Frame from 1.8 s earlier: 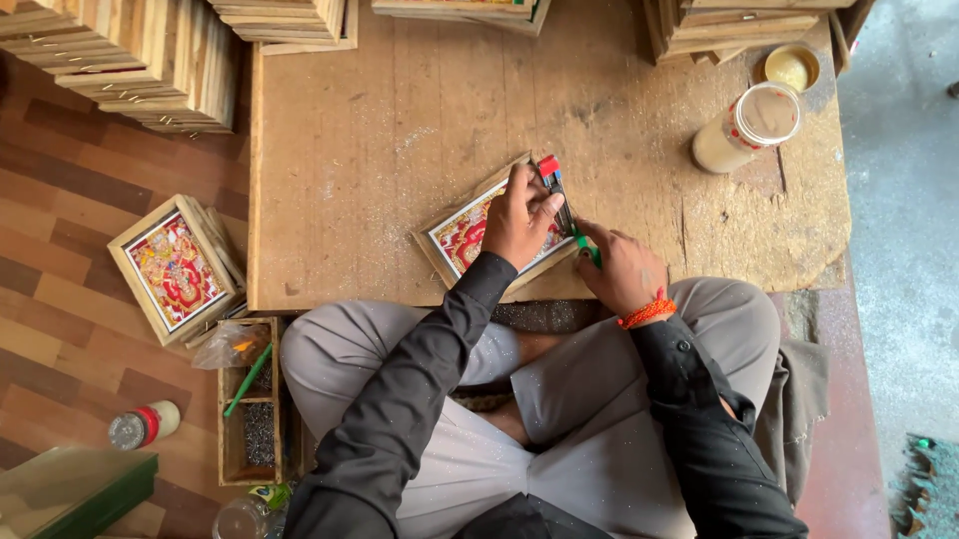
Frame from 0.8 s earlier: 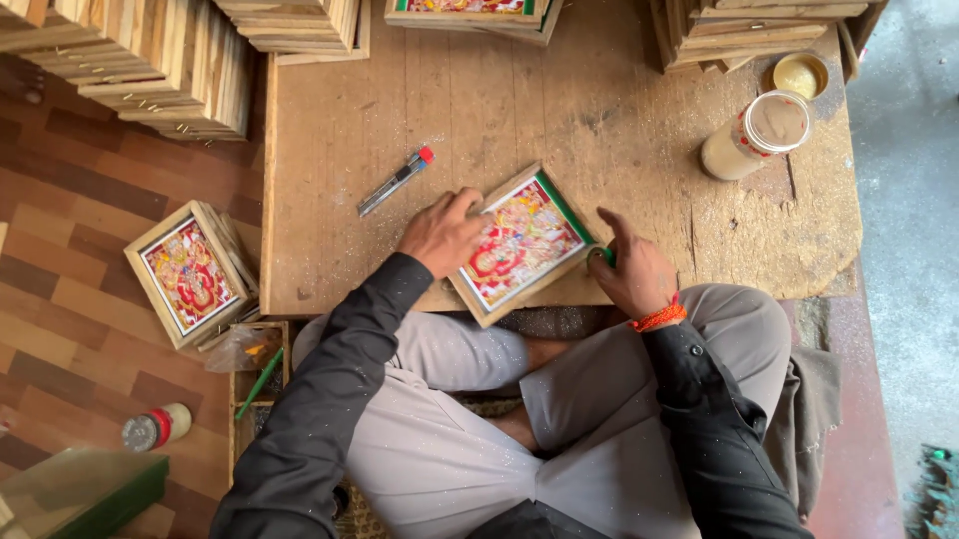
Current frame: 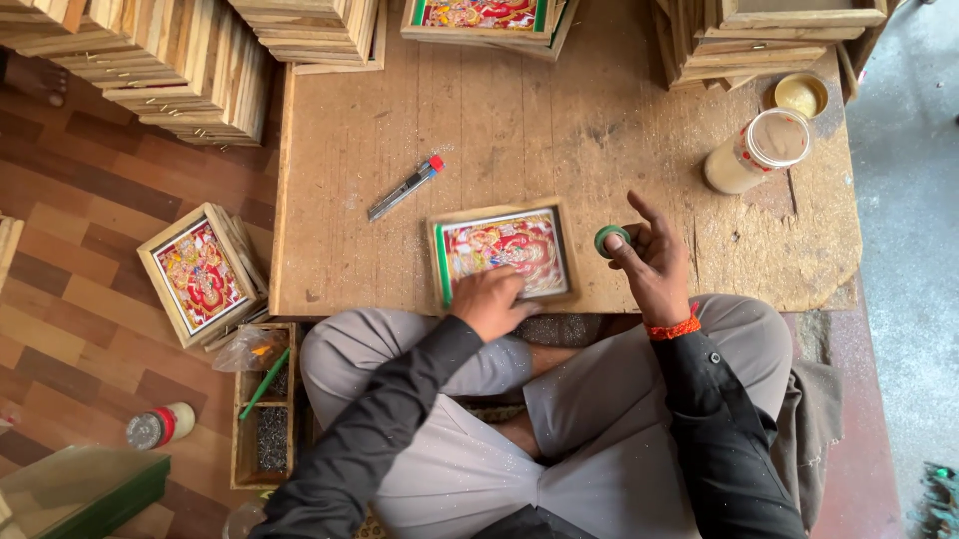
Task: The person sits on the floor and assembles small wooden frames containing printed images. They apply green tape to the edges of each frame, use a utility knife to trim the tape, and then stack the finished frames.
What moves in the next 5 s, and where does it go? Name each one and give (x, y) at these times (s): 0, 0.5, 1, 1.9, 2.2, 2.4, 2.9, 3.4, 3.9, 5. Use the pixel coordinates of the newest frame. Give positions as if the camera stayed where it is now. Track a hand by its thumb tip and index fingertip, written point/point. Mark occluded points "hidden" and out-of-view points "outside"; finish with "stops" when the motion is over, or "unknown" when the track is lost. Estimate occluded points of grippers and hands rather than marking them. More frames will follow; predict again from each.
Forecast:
utility knife with red cap: (406, 187) (406, 187) (406, 187) (406, 187) (406, 187) (406, 187) (406, 187) (406, 187) (406, 187) (558, 215)
green tape roll: (611, 241) (599, 247) (599, 259) (585, 303) (586, 299) (586, 296) (587, 290) stops
left hand: (537, 306)/(516, 294) (587, 262)/(582, 248) (582, 254)/(581, 249) (547, 200)/(541, 199) (545, 198)/(536, 186) (544, 201)/(542, 197) (538, 228)/(555, 220) (523, 204)/(538, 201) (550, 253)/(550, 242) (562, 217)/(544, 205)
right hand: (611, 238)/(632, 196) (599, 252)/(602, 231) (593, 263)/(599, 254) (582, 308)/(575, 271) (580, 308)/(574, 266) (581, 306)/(573, 268) (579, 294)/(585, 249) (581, 293)/(588, 251) (577, 292)/(584, 248) (590, 289)/(586, 249)

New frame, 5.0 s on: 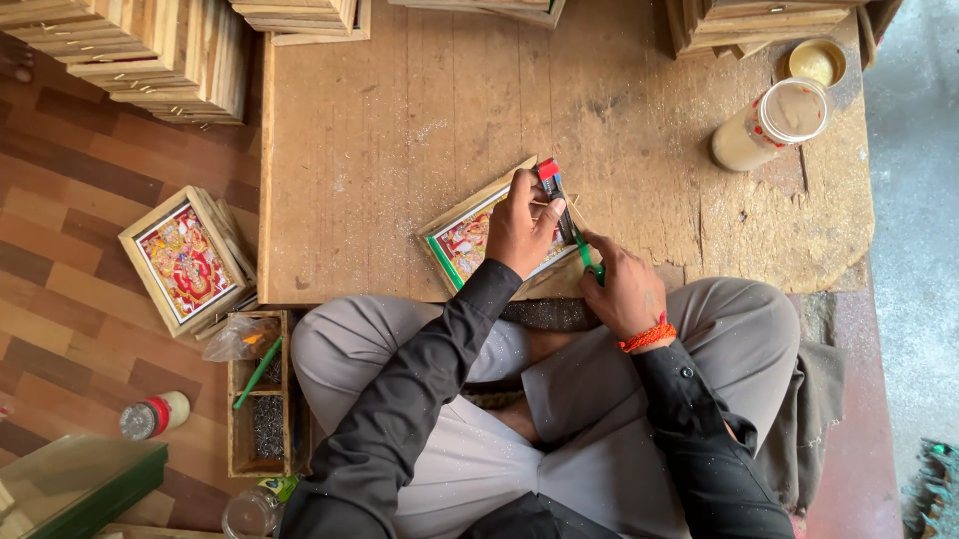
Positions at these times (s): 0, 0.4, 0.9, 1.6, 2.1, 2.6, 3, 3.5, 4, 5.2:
utility knife with red cap: (557, 196) (538, 186) (425, 193) stops
green tape roll: (595, 271) (597, 272) (597, 271) (637, 240) (651, 238) (622, 241) (626, 240) (667, 235) (668, 234) (597, 283)
wooden frame with deity picture: (501, 234) (501, 234) (501, 234) (525, 243) outside outside outside outside outside hidden
wooden frame with deity picture: (183, 262) (183, 262) (183, 262) (183, 262) (183, 262) (175, 264) (152, 239) (518, 182) (504, 245) (510, 238)
left hand: (562, 198)/(543, 186) (539, 185)/(525, 172) (537, 236)/(557, 228) (553, 281)/(565, 268) (498, 74)/(523, 33) (240, 263)/(204, 251) (224, 247)/(206, 245) (432, 198)/(443, 196) (457, 312)/(465, 291) (556, 193)/(546, 197)
right hand: (590, 274)/(586, 231) (591, 275)/(586, 229) (590, 274)/(587, 231) (641, 234)/(679, 191) (653, 232)/(700, 191) (624, 235)/(657, 191) (624, 233)/(660, 190) (669, 232)/(725, 194) (672, 231)/(726, 196) (598, 289)/(587, 255)

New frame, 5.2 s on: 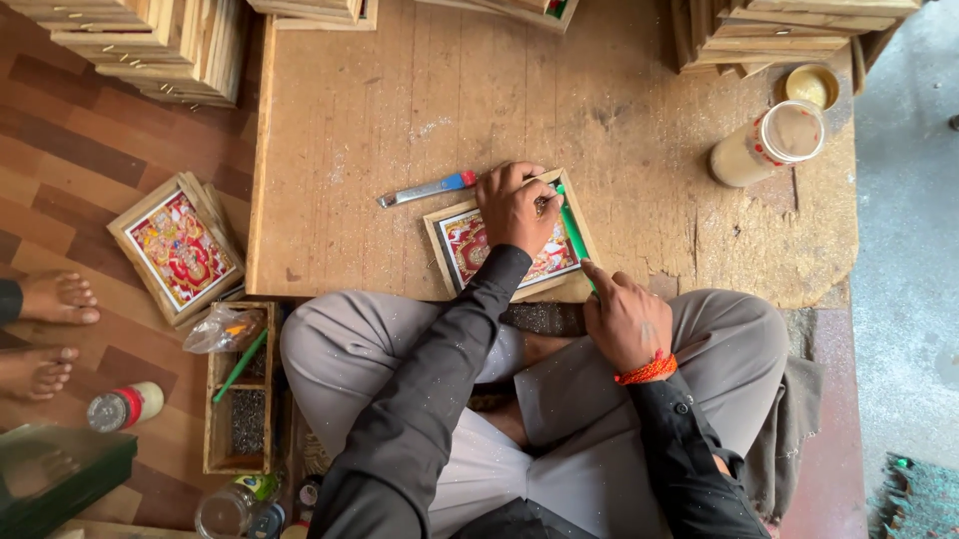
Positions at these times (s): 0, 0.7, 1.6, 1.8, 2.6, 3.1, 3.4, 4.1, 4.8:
utility knife with red cap: (429, 189) (429, 189) (429, 189) (429, 189) (440, 184) (545, 192) (550, 226) (435, 153) (372, 191)
left hand: (556, 198)/(546, 201) (552, 189)/(539, 193) (555, 260)/(584, 263) (537, 225)/(567, 226) (450, 181)/(440, 170) (549, 186)/(527, 177) (547, 214)/(525, 208) (439, 156)/(439, 136) (551, 258)/(576, 260)
right hand: (594, 296)/(585, 261) (589, 293)/(582, 260) (584, 291)/(592, 250) (586, 293)/(594, 247) stops

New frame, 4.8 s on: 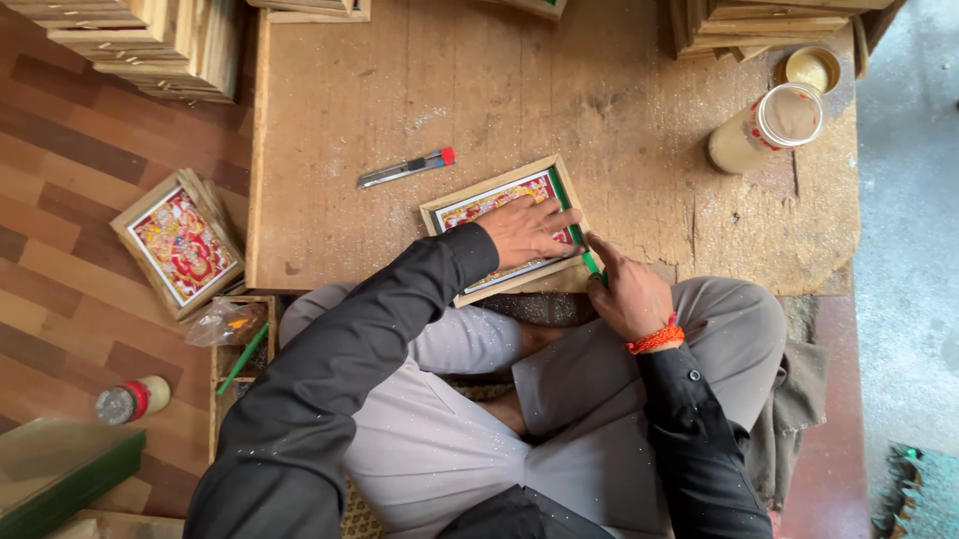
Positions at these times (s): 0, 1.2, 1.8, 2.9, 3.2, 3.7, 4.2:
green tape roll: (596, 275) (608, 243) (596, 247) (587, 270) (584, 276) (585, 269) (583, 265)
left hand: (548, 248)/(574, 250) (543, 269)/(536, 247) (585, 259)/(580, 244) (549, 177)/(547, 182) (553, 175)/(548, 158) (506, 187)/(534, 171) (539, 244)/(571, 245)
right hand: (596, 279)/(591, 230) (617, 243)/(610, 220) (600, 253)/(603, 229) (582, 286)/(574, 255) (582, 283)/(575, 256) (583, 279)/(582, 236) (580, 282)/(582, 235)

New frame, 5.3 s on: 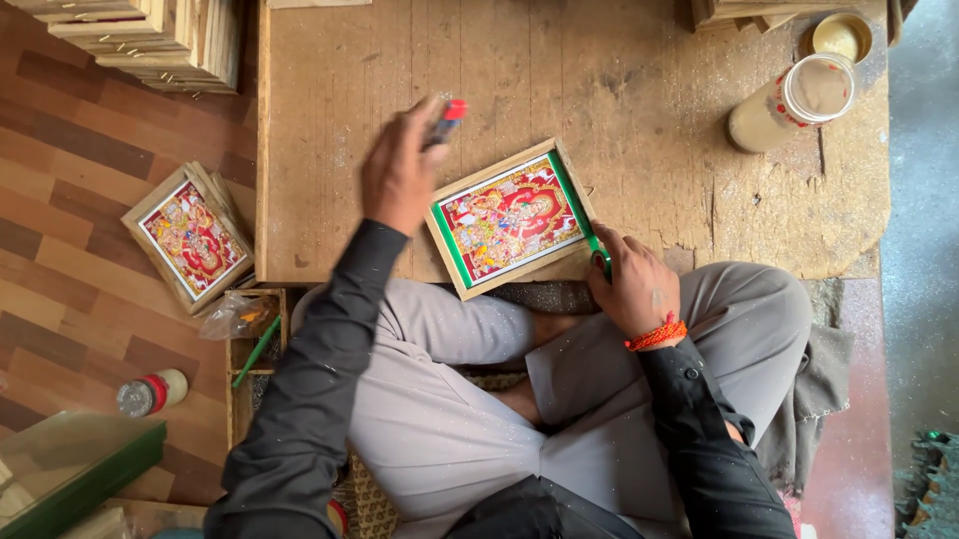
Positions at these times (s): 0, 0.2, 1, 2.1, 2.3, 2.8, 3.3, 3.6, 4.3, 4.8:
utility knife with red cap: (441, 129) (535, 163) (528, 164) (433, 162) stops
green tape roll: (601, 262) (601, 262) (602, 261) (658, 237) (674, 233) (665, 234) (651, 232) (650, 232) (657, 233) (637, 235)
wooden frame with deity picture: (511, 219) (511, 219) (511, 219) (507, 216) (538, 218) outside stops
wooden frame with deity picture: (190, 238) (190, 238) (190, 238) (190, 238) (190, 238) (190, 238) (184, 244) (162, 159) (515, 149) (516, 230)
left hand: (443, 149)/(429, 114) (541, 165)/(535, 147) (529, 156)/(527, 140) (549, 267)/(564, 246) (565, 268)/(578, 253) (490, 85)/(498, 53) (243, 231)/(217, 228) (223, 185)/(202, 184) (460, 165)/(457, 154) (581, 289)/(567, 256)
right hand: (593, 264)/(595, 222) (592, 266)/(594, 223) (594, 268)/(596, 222) (665, 234)/(681, 194) (682, 231)/(707, 190) (673, 231)/(694, 190) (656, 229)/(672, 195) (654, 228)/(672, 188) (666, 231)/(686, 195) (648, 232)/(641, 215)

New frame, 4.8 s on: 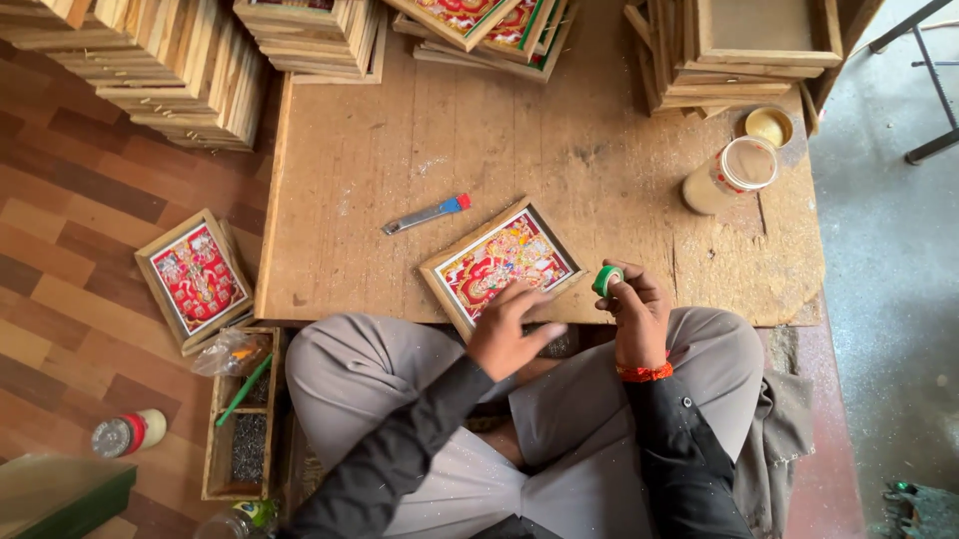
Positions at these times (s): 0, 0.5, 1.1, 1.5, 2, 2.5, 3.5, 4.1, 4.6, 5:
utility knife with red cap: (427, 214) (427, 214) (427, 214) (427, 214) (427, 214) (427, 214) (427, 214) (474, 183) (519, 244) (518, 262)
green tape roll: (608, 281) (595, 278) (589, 280) (585, 281) stops
left hand: (559, 327)/(546, 298) (580, 287)/(578, 278) (530, 212)/(522, 211) (529, 212)/(522, 215) (524, 217)/(526, 213) (524, 243)/(551, 245) (528, 250)/(553, 240) (482, 196)/(467, 192) (516, 239)/(504, 237) (515, 260)/(502, 256)
right hand: (617, 279)/(611, 264) (595, 281)/(607, 267) (588, 295)/(579, 277) (588, 297)/(571, 268) (580, 291)/(576, 262) stops

